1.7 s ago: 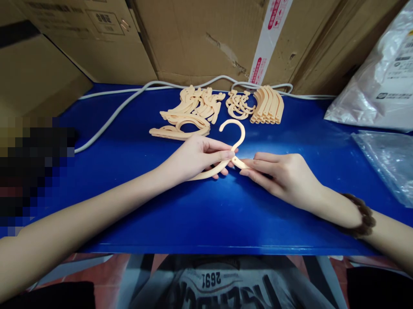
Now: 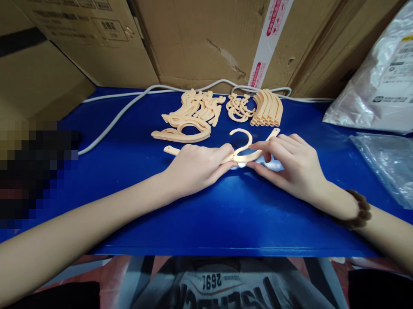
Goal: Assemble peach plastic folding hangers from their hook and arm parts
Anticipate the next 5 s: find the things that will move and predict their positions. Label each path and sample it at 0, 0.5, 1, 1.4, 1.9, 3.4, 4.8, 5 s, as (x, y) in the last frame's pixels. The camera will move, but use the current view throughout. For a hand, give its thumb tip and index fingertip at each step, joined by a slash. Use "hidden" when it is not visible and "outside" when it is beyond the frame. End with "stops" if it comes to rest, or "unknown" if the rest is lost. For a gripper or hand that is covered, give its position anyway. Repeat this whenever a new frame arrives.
peach hanger hook with arm: (234, 156) (235, 157) (237, 162) (257, 177) (261, 169) (256, 168) (247, 169) (245, 168)
peach curved hanger arm: (259, 152) (258, 141) (254, 139) (246, 140) (252, 140) (251, 142) (253, 144) (254, 144)
peach hanger end clip piece: hidden hidden hidden hidden hidden (179, 103) (222, 158) (219, 157)
left hand: (234, 162)/(223, 159) (236, 164)/(227, 159) (237, 167)/(231, 161) (237, 177)/(237, 169) (236, 170)/(236, 166) (195, 102)/(182, 102) (221, 158)/(217, 159) (220, 158)/(218, 153)
right hand: (252, 161)/(252, 151) (252, 159)/(249, 147) (250, 162)/(244, 148) (254, 156)/(256, 157) (260, 146)/(258, 141) (256, 158)/(251, 155) (247, 172)/(243, 166) (247, 172)/(242, 166)

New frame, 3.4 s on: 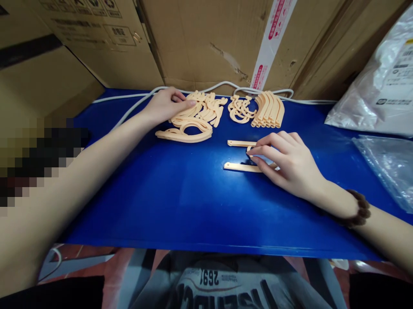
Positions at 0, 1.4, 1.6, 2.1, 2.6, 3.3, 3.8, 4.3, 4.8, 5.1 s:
peach hanger hook with arm: (255, 168) (246, 169) (244, 168) (244, 167) (244, 167) (243, 168) (244, 166) (252, 167) stops
peach curved hanger arm: (250, 143) (253, 145) (254, 145) (255, 145) (254, 145) (254, 145) (256, 146) (266, 139) stops
peach hanger end clip piece: (183, 105) (222, 158) (219, 157) (219, 158) (218, 159) (217, 158) (216, 158) (216, 160) stops
peach hanger end clip piece: hidden hidden hidden hidden hidden (223, 152) (222, 150) (220, 147) (219, 151) (216, 158)
left hand: (197, 103)/(186, 103) (221, 158)/(217, 159) (220, 158)/(219, 153) (223, 167)/(221, 153) (222, 165)/(223, 151) (220, 162)/(225, 154) (220, 159)/(225, 151) (219, 154)/(228, 138) (217, 158)/(231, 142) (215, 165)/(217, 163)
right hand: (255, 159)/(251, 156) (246, 173)/(242, 167) (246, 172)/(242, 167) (245, 173)/(240, 167) (245, 172)/(239, 167) (245, 172)/(239, 166) (246, 171)/(243, 167) (246, 173)/(243, 168) (248, 170)/(243, 162) (244, 173)/(238, 162)

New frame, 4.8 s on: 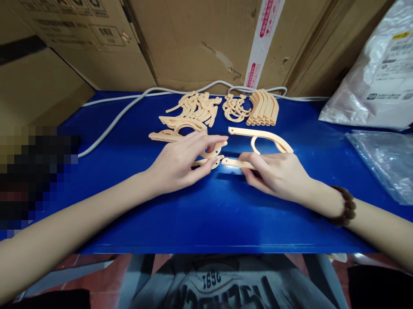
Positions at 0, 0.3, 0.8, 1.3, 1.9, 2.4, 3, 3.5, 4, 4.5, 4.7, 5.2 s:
peach hanger hook with arm: (248, 165) (248, 166) (248, 168) (246, 168) (246, 168) (246, 168) (245, 169) (244, 169) (243, 170) stops
peach curved hanger arm: (263, 134) (261, 134) (260, 134) (260, 133) (259, 135) (258, 136) (250, 146) (253, 141) (254, 141) (254, 141) (254, 141) (251, 144)
peach hanger end clip piece: (210, 163) (210, 162) (216, 166) (214, 166) (216, 167) (217, 166) (218, 164) (216, 167) (213, 169) stops
peach hanger end clip piece: (215, 150) (212, 158) (220, 159) hidden hidden hidden hidden hidden hidden hidden hidden hidden
left hand: (213, 158)/(226, 141) (211, 164)/(214, 163) (216, 169)/(215, 171) (221, 172)/(215, 172) (226, 173)/(212, 166) (223, 171)/(210, 166) (221, 168)/(205, 168) (223, 170)/(205, 168) (222, 171)/(206, 169) (221, 173)/(204, 171) (221, 176)/(204, 171) (222, 181)/(209, 171)
right hand: (245, 168)/(239, 161) (241, 172)/(234, 161) (241, 175)/(231, 163) (241, 172)/(232, 161) (239, 173)/(231, 160) (238, 174)/(232, 162) (237, 175)/(229, 171) (238, 174)/(229, 167) (238, 173)/(228, 166) (237, 174)/(229, 167) (238, 173)/(229, 167) (237, 176)/(229, 170)

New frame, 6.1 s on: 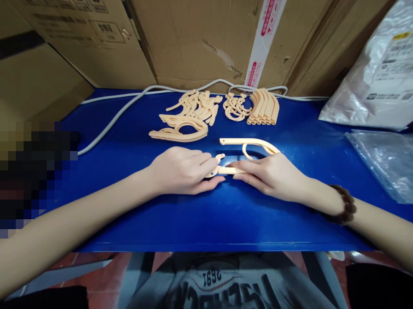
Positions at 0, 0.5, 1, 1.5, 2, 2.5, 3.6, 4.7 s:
peach hanger hook with arm: (244, 171) (242, 173) (244, 166) (246, 164) (262, 169) (258, 177) (251, 170) (253, 176)
peach curved hanger arm: (253, 141) (254, 142) (253, 135) (302, 132) (282, 118) (255, 139) (245, 150) (249, 139)
peach hanger end clip piece: (212, 171) (211, 172) (210, 165) (208, 161) (204, 177) (203, 170) (203, 165) (207, 171)
left hand: (222, 177)/(208, 170) (220, 174)/(209, 169) (217, 166)/(201, 167) (214, 162)/(199, 165) (211, 181)/(195, 180) (210, 171)/(194, 172) (212, 164)/(198, 165) (207, 173)/(207, 176)
right hand: (238, 175)/(228, 167) (242, 176)/(229, 166) (243, 172)/(234, 161) (247, 168)/(242, 164) (269, 142)/(265, 127) (254, 150)/(245, 129) (253, 157)/(244, 146) (254, 145)/(250, 136)

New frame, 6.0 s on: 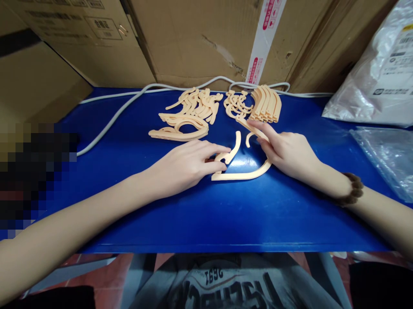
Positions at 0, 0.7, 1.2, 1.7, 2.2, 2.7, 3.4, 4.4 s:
peach curved hanger arm: (255, 130) (256, 129) (256, 130) (256, 130) (255, 131) (253, 136) (251, 140) (245, 153)
peach hanger end clip piece: (230, 156) (234, 164) (237, 167) (239, 168) (241, 169) (240, 167) (237, 166) (234, 166)
left hand: (216, 165)/(223, 168) (218, 177)/(226, 175) (226, 194)/(229, 177) (225, 193)/(230, 178) (221, 184)/(226, 180) (220, 175)/(226, 172) (220, 169)/(228, 164) (220, 163)/(228, 162)
right hand: (259, 140)/(251, 122) (260, 138)/(256, 122) (259, 138)/(257, 123) (260, 138)/(256, 124) (259, 140)/(256, 127) (256, 143)/(253, 134) (255, 148)/(250, 139) (249, 161)/(240, 150)

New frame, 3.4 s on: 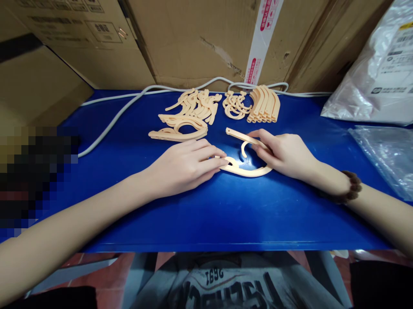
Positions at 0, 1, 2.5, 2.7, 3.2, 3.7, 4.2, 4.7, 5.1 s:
peach hanger hook with arm: (254, 173) (252, 180) (218, 161) (219, 160) (224, 158) (223, 153) (226, 150) stops
peach curved hanger arm: (250, 140) (244, 152) (229, 173) (229, 174) (232, 173) (232, 166) (234, 164) (232, 163) (230, 161)
peach hanger end clip piece: (236, 166) (233, 165) (228, 154) (228, 152) (234, 151) (232, 147) (237, 146) (235, 147) (233, 147)
peach hanger end clip piece: hidden hidden hidden hidden (254, 145) (265, 136) (273, 137) (269, 148) (267, 146)
left hand: (219, 169)/(227, 163) (219, 163)/(227, 161) (219, 158)/(235, 147) (223, 161)/(236, 144) (229, 159)/(241, 141) (227, 155)/(238, 138) (228, 149)/(242, 139) (220, 150)/(236, 147) (221, 149)/(223, 150)
right hand: (254, 147)/(249, 138) (247, 161)/(239, 149) (241, 179)/(223, 163) (235, 176)/(226, 160) (235, 165)/(232, 159) (270, 121)/(269, 123) (281, 111)/(278, 113) (251, 152)/(251, 142) (254, 151)/(253, 142)

